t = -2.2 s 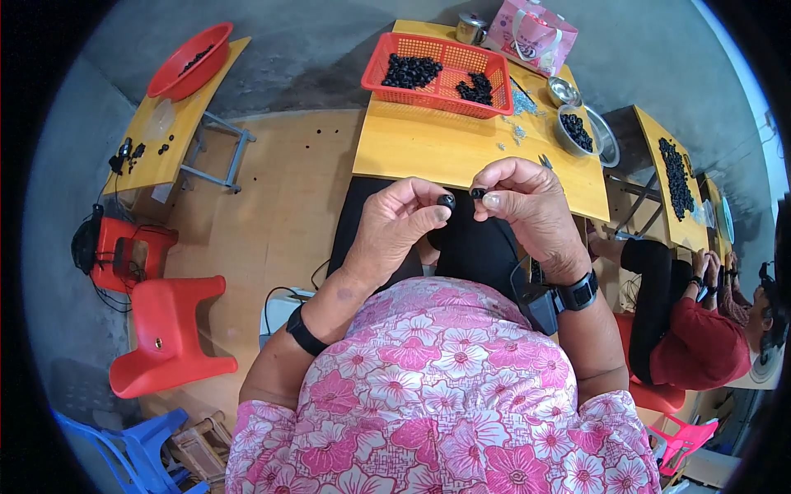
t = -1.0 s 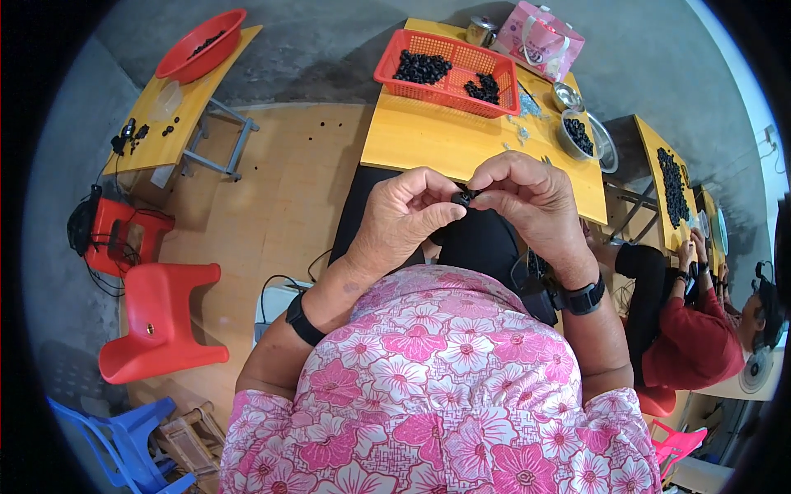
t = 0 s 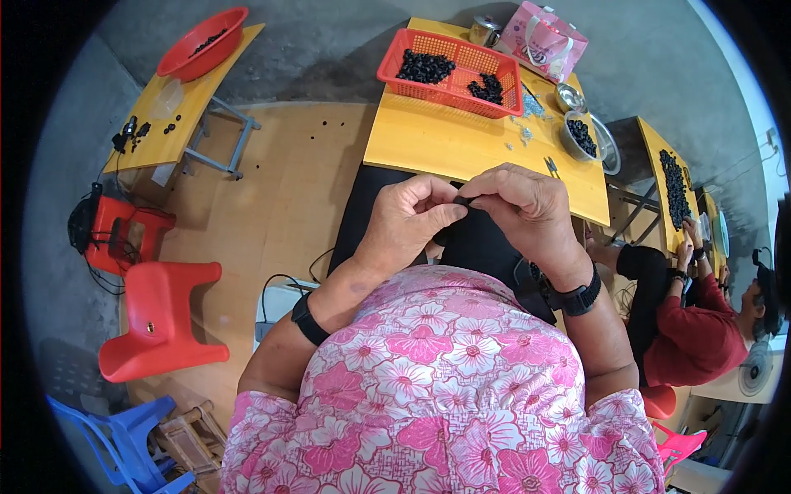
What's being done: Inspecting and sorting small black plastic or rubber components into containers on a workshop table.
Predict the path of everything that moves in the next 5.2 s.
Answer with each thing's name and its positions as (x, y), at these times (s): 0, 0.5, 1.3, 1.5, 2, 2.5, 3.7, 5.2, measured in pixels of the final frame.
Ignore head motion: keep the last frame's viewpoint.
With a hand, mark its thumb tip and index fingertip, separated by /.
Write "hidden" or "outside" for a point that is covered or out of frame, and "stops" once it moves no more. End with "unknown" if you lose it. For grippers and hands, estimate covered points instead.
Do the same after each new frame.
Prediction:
right hand: (481, 203)/(471, 193) (478, 194)/(468, 178) (478, 198)/(461, 193) (476, 198)/(455, 198) (481, 200)/(458, 206) (484, 199)/(461, 203) (481, 196)/(465, 208) (475, 184)/(461, 200)

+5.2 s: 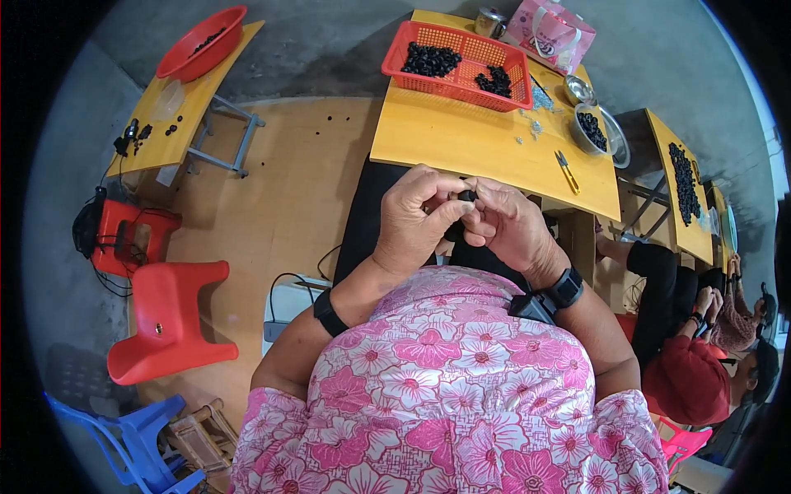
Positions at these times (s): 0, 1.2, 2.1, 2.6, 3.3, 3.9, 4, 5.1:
black round plastic cap: (467, 195) (468, 199) (467, 200) (468, 198) (476, 199) (595, 132) (599, 133) hidden
left hand: (465, 206)/(462, 189) (462, 209)/(460, 196) (464, 209)/(461, 197) (465, 207)/(462, 190) (489, 218)/(478, 175) (451, 216)/(458, 185) (454, 216)/(461, 185) (454, 178)/(463, 164)
right hand: (485, 183)/(471, 200) (482, 189)/(473, 205) (483, 193)/(472, 203) (484, 188)/(463, 197) (477, 206)/(469, 200) (582, 136)/(585, 131) (588, 136)/(593, 131) (445, 101)/(437, 95)

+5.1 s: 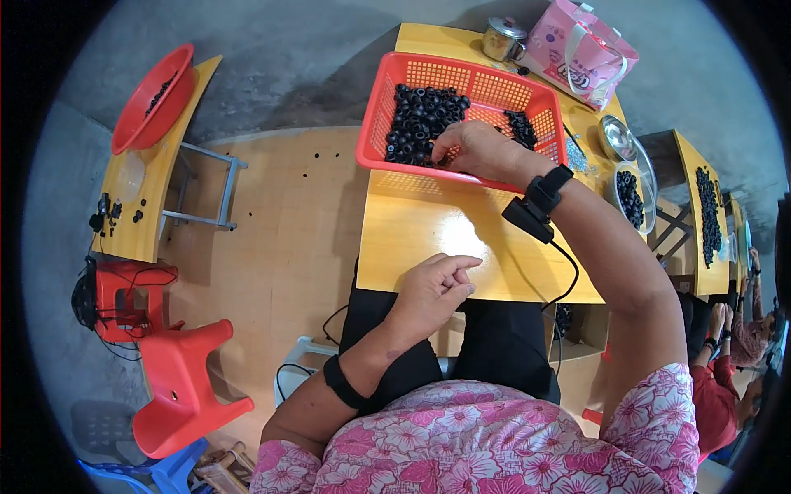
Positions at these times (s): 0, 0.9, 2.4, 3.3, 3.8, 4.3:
black round plastic cap: hidden (515, 257) (460, 261) (451, 255) stops
left hand: (464, 287)/(475, 266) (492, 293)/(492, 252) (457, 268)/(462, 256) (450, 263)/(453, 254) stops
right hand: (451, 168)/(439, 158) (533, 252)/(510, 232) (579, 209)/(578, 211) (565, 238)/(565, 235) stops

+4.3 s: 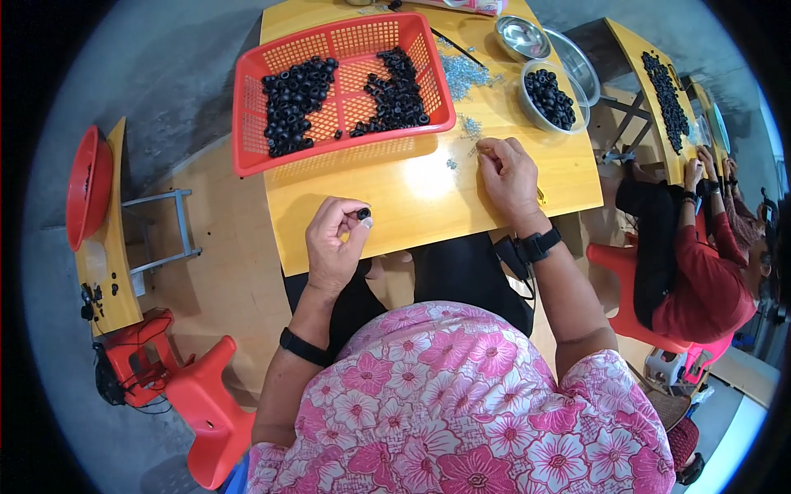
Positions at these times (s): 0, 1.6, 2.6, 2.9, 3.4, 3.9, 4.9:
black round plastic cap: (363, 214) (365, 213) (364, 211) (365, 211) (367, 209) (375, 208) (385, 213)
left hand: (364, 221)/(362, 211) (366, 220)/(364, 210) (365, 220)/(364, 209) (367, 219)/(365, 208) (370, 216)/(367, 208) (376, 218)/(375, 205) (383, 223)/(380, 212)
right hand: (487, 158)/(485, 151) (477, 160)/(485, 160) (493, 152)/(494, 150) (485, 169)/(490, 164) (487, 168)/(490, 166) (486, 179)/(481, 175) (389, 211)/(393, 199)

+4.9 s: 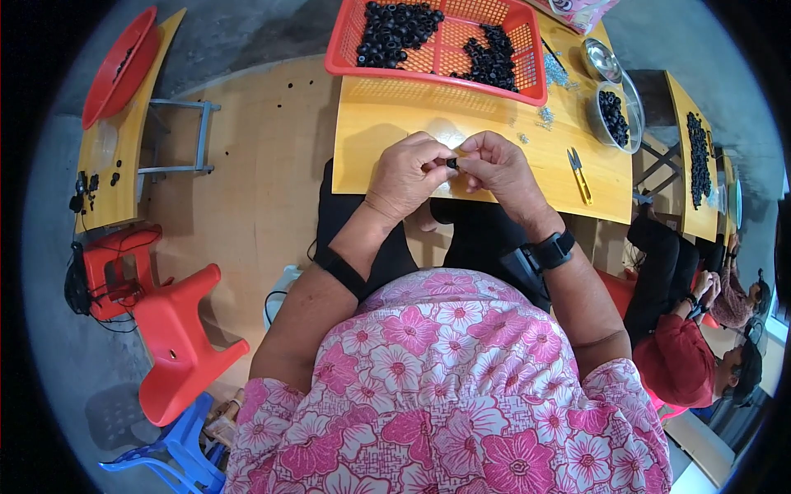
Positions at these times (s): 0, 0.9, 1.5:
right hand: (460, 161)/(463, 152) (460, 157)/(456, 155) (462, 154)/(473, 109)

